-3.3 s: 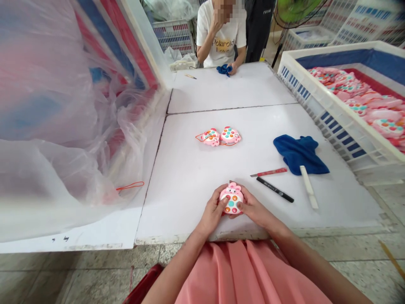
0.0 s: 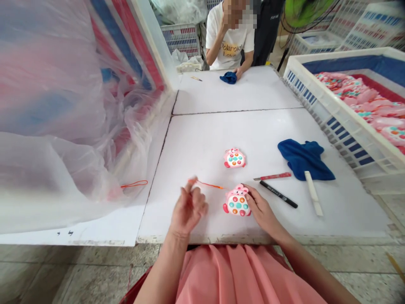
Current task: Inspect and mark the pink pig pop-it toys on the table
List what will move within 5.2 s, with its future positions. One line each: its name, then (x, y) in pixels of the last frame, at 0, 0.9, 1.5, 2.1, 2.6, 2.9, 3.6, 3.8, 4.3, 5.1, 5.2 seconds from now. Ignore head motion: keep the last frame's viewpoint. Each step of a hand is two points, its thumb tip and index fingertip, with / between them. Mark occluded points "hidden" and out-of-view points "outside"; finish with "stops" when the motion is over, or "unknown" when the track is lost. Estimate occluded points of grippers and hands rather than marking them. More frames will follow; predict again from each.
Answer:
pink pig pop-it toy: (237, 202) (235, 207) (234, 208) (233, 205) (233, 207) (232, 212) hidden hidden hidden hidden hidden
pink pig pop-it toy: (235, 158) (235, 158) (235, 158) (235, 158) (235, 158) (235, 158) (235, 158) (235, 158) (224, 192) (230, 200) (230, 200)
left hand: (184, 188)/(201, 189) (228, 202)/(222, 185) (230, 204)/(223, 186) (236, 212)/(224, 186) (244, 225)/(227, 196) (223, 200)/(224, 208) (224, 203)/(223, 194) (223, 201)/(222, 194) (217, 192)/(215, 181) (237, 213)/(227, 186) (240, 216)/(227, 186)
right hand: (247, 196)/(242, 186) (243, 204)/(239, 188) (243, 209)/(237, 190) (236, 216)/(237, 189) (245, 204)/(235, 206) (231, 217)/(229, 212) (363, 128)/(378, 118) (251, 155)/(258, 138) (223, 204)/(220, 180) (235, 198)/(232, 183) (235, 199)/(232, 183)

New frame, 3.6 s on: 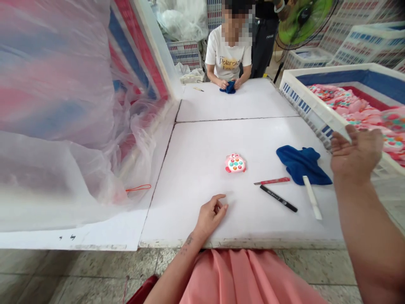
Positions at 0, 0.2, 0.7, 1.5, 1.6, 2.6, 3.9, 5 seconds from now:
pink pig pop-it toy: (235, 164) (235, 164) (226, 195) (232, 203) (232, 203) (232, 207) (238, 205) hidden
pink pig pop-it toy: (119, 197) (119, 197) (119, 197) (119, 197) (119, 197) hidden (232, 222) (229, 212)
left hand: (226, 206)/(225, 197) (225, 204)/(224, 197) (219, 195)/(217, 185) (238, 215)/(229, 189) (242, 218)/(229, 189) (136, 188)/(142, 191) (243, 218)/(234, 194) (223, 221)/(225, 197)
right hand: (352, 134)/(365, 125) (251, 160)/(258, 143) (225, 207)/(222, 184) (236, 201)/(233, 186) (237, 201)/(234, 187) (236, 206)/(235, 190) (249, 197)/(242, 188) unknown

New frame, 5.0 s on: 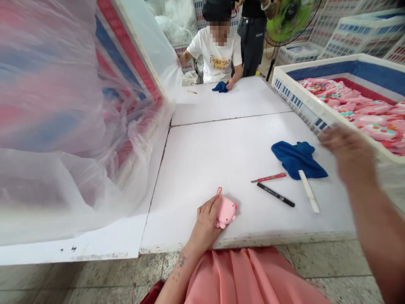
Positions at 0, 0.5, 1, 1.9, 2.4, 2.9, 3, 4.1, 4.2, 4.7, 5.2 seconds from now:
pink pig pop-it toy: (226, 212) (231, 211) (233, 214) (233, 213) (233, 213) (232, 215) (231, 215) (232, 219) (232, 219) (288, 166) hidden
left hand: (222, 222)/(223, 197) (224, 211)/(223, 200) (243, 230)/(226, 195) (227, 213)/(224, 196) (238, 225)/(224, 196) (228, 210)/(228, 201) (225, 209)/(227, 199) (228, 216)/(226, 198) (229, 214)/(229, 201) (228, 213)/(229, 202) (227, 213)/(230, 204)

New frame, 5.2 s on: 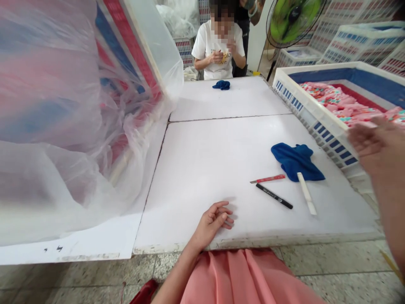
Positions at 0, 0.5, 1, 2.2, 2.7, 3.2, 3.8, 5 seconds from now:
red craft knife: (268, 179) (264, 180) (278, 179) (283, 179) stops
black marker pen: (274, 196) (270, 191) (280, 187) (286, 185) stops
translucent plastic sheet: (70, 133) (70, 133) (70, 133) hidden hidden hidden (122, 105) (127, 106)

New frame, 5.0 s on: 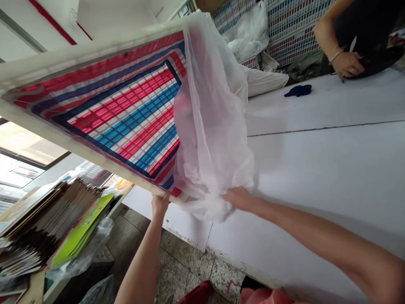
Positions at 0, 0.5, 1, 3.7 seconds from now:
translucent plastic sheet: (212, 127) hidden hidden (257, 116)
white crate with striped lining: hidden hidden (132, 110) (223, 139)

